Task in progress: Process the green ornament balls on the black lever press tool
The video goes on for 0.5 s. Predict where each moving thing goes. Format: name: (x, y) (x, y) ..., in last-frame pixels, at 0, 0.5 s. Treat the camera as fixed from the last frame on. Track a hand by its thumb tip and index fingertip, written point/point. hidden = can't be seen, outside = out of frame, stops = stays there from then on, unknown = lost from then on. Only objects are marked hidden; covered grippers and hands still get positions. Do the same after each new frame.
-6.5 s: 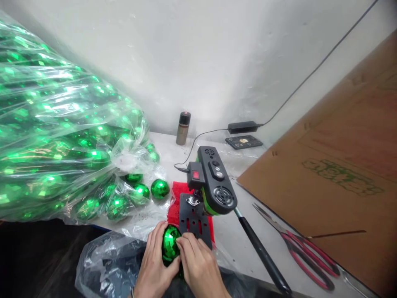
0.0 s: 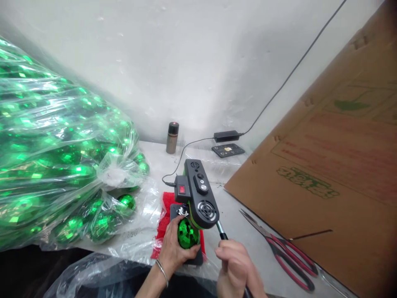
right hand: (231, 258)/(214, 257) (234, 262)/(217, 275)

